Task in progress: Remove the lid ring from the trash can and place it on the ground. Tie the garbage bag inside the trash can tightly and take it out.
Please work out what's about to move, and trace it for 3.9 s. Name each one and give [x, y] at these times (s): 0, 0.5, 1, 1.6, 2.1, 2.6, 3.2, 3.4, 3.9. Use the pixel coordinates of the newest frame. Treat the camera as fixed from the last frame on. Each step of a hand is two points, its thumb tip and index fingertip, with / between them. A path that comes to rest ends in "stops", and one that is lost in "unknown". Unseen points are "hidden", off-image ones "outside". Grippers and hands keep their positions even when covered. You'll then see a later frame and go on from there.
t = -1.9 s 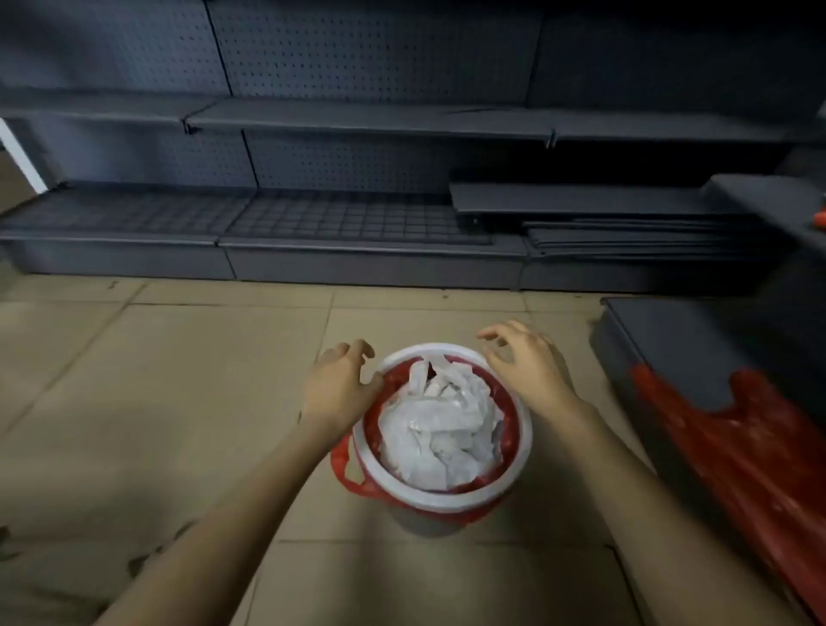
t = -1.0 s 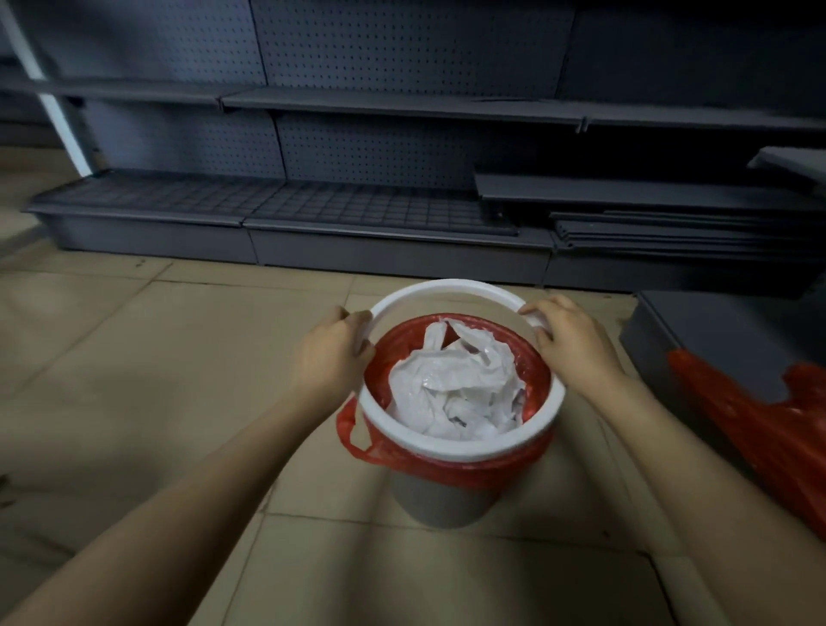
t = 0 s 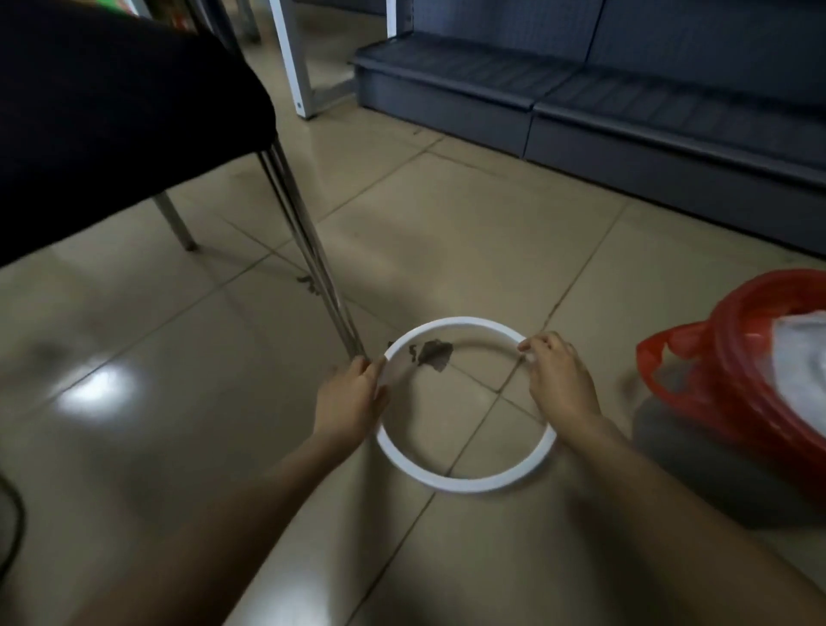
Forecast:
white plastic lid ring: [466, 404] [452, 436] [477, 423] stops
red garbage bag filled with white waste: [759, 372] [759, 372] [759, 372] [759, 372] [759, 372] [783, 386] [796, 387] [802, 386] [767, 377]
left hand: [385, 389]/[384, 358] [385, 414]/[382, 383] [474, 328]/[470, 315] outside [804, 306]/[787, 288] [750, 306]/[756, 312] outside outside [743, 283]/[743, 265]
right hand: [543, 366]/[523, 346] [521, 399]/[504, 385] [559, 321]/[541, 300] outside outside outside outside outside outside

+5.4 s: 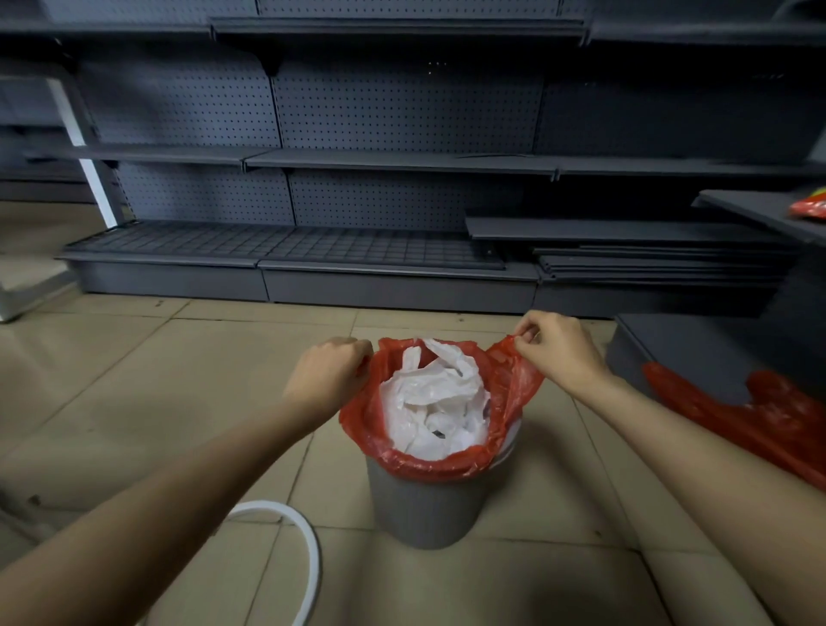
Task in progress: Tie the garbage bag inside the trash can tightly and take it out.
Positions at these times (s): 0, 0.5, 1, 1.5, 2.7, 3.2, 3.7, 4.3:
red garbage bag filled with white waste: [436, 407] [433, 411] [433, 411] [431, 411] [420, 397] [418, 398] [417, 398] [412, 384]
left hand: [366, 356]/[364, 362] [358, 442]/[353, 425] [330, 474]/[342, 441] [341, 440]/[348, 434] [337, 335]/[325, 323] [312, 347]/[320, 352] [335, 292]/[340, 290] [345, 293]/[341, 280]
right hand: [521, 342]/[516, 339] [513, 382]/[509, 373] [523, 448]/[518, 415] [515, 420]/[519, 411] [485, 349]/[501, 342] [468, 359]/[500, 359] [503, 308]/[508, 314] [477, 301]/[491, 306]

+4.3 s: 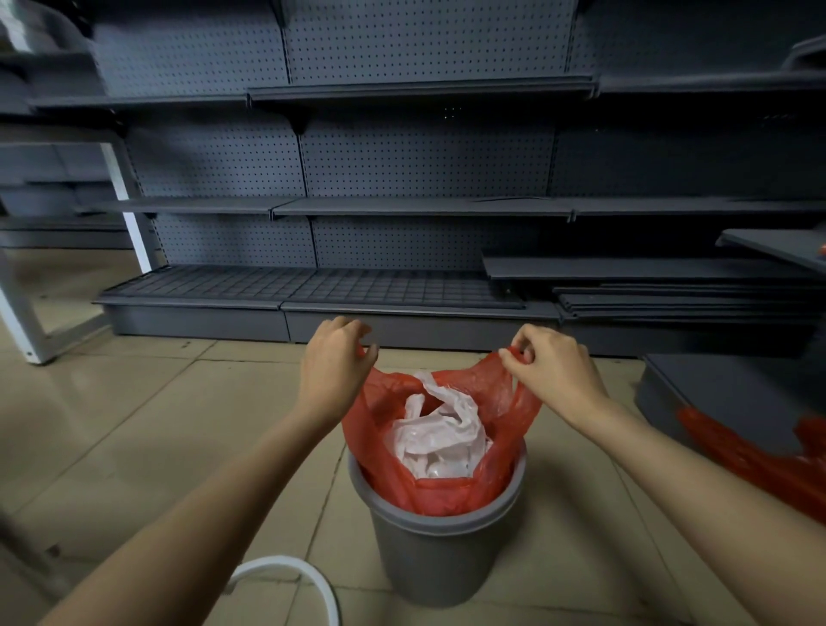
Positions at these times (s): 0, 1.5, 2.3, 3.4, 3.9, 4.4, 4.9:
red garbage bag filled with white waste: [439, 436] [436, 432] [435, 435] [441, 445] [441, 445] [438, 448] [439, 457]
left hand: [370, 342]/[366, 328] [401, 315]/[393, 306] [449, 328]/[447, 306] [445, 371]/[438, 356] [454, 393]/[434, 384] [431, 392]/[441, 378] [423, 388]/[429, 385]
right hand: [503, 349]/[517, 354] [484, 323]/[487, 326] [458, 324]/[461, 328] [433, 369]/[438, 355] [451, 355]/[442, 356] [442, 360]/[440, 364] [443, 404]/[438, 404]

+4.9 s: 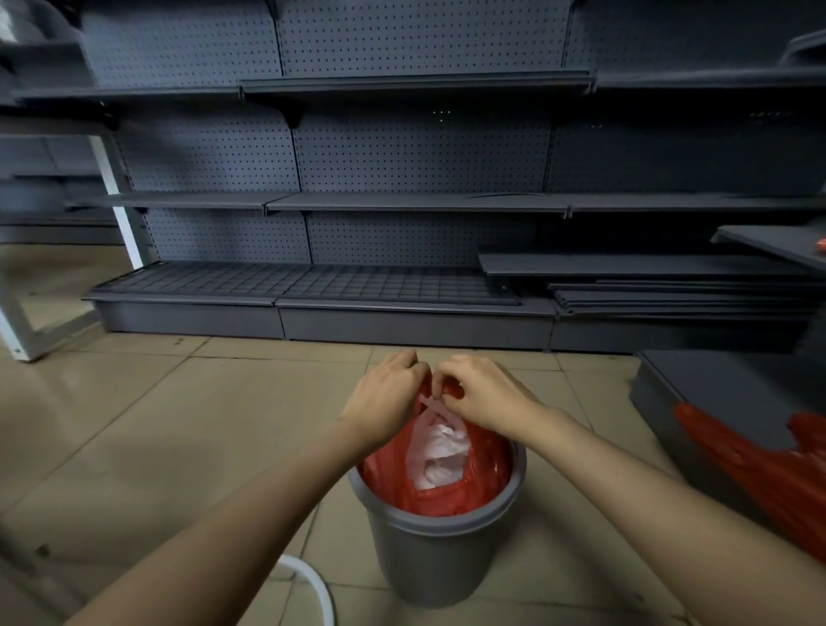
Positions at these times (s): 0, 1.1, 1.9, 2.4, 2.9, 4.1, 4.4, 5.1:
left hand: [419, 385]/[425, 382] [430, 399]/[437, 392] [435, 368]/[438, 364] [412, 376]/[420, 369] [389, 398]/[393, 395] [369, 437]/[376, 423] [395, 420]/[394, 410] [439, 413]/[446, 383]
right hand: [439, 401]/[434, 401] [448, 394]/[433, 388] [443, 373]/[447, 373] [438, 373]/[446, 369] [476, 384]/[480, 381] [500, 424]/[491, 415] [485, 416]/[486, 407] [475, 415]/[479, 404]

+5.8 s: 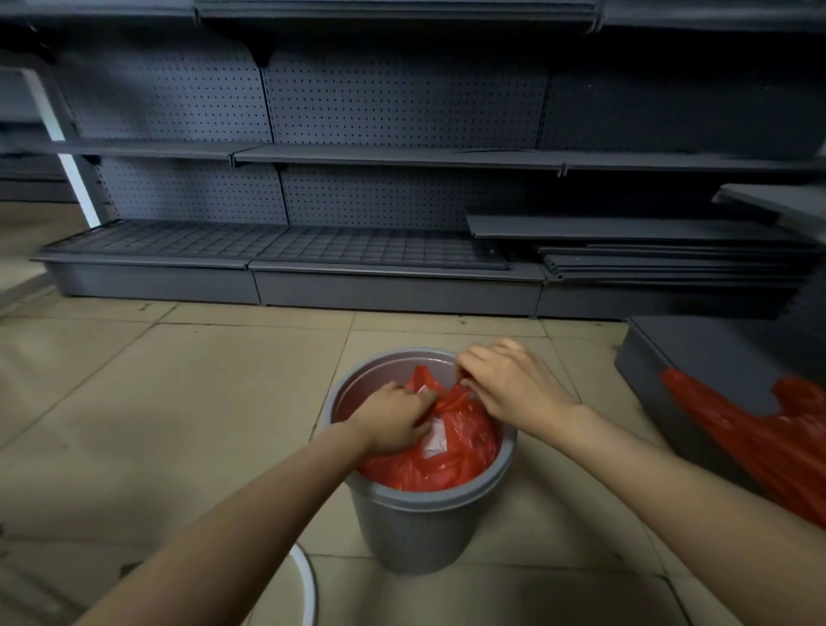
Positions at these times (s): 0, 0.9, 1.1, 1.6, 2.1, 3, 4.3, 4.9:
red garbage bag filled with white waste: [432, 439] [422, 436] [421, 435] [418, 417] [416, 425] [418, 432] [425, 427] [424, 423]
left hand: [431, 419]/[432, 402] [393, 401]/[392, 396] [394, 400]/[389, 390] [369, 366]/[363, 366] [338, 387]/[330, 388] [377, 397]/[375, 393] [430, 387]/[435, 386] [437, 377]/[425, 373]
right hand: [466, 385]/[469, 375] [449, 401]/[447, 391] [454, 386]/[449, 375] [472, 354]/[462, 358] [481, 397]/[476, 395] [471, 408]/[473, 405] [440, 382]/[437, 373] [456, 354]/[437, 344]

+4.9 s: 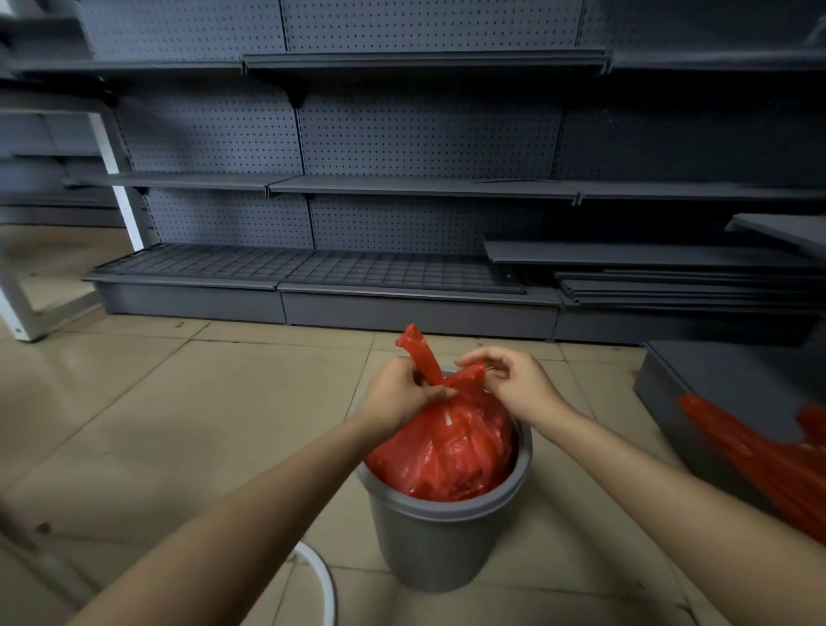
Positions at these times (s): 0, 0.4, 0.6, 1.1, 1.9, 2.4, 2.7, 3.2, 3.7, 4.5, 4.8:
red garbage bag filled with white waste: [443, 436] [441, 435] [441, 436] [445, 437] [443, 445] [442, 445] [440, 444] [439, 435] [433, 437] [440, 343] outside
left hand: [456, 393]/[444, 389] [452, 378]/[447, 382] [450, 377]/[443, 379] [441, 399]/[452, 383] [443, 389]/[443, 379] [446, 398]/[441, 401] [442, 391]/[436, 399] [446, 366]/[443, 383] [409, 380]/[399, 379] [426, 280]/[429, 282] outside
right hand: [473, 372]/[456, 361] [450, 374]/[453, 375] [453, 361]/[459, 366] [452, 363]/[456, 357] [453, 402]/[448, 384] [455, 392]/[471, 401] [438, 412]/[442, 405] [448, 388]/[458, 387] [453, 402]/[458, 401] [450, 283]/[453, 285] outside

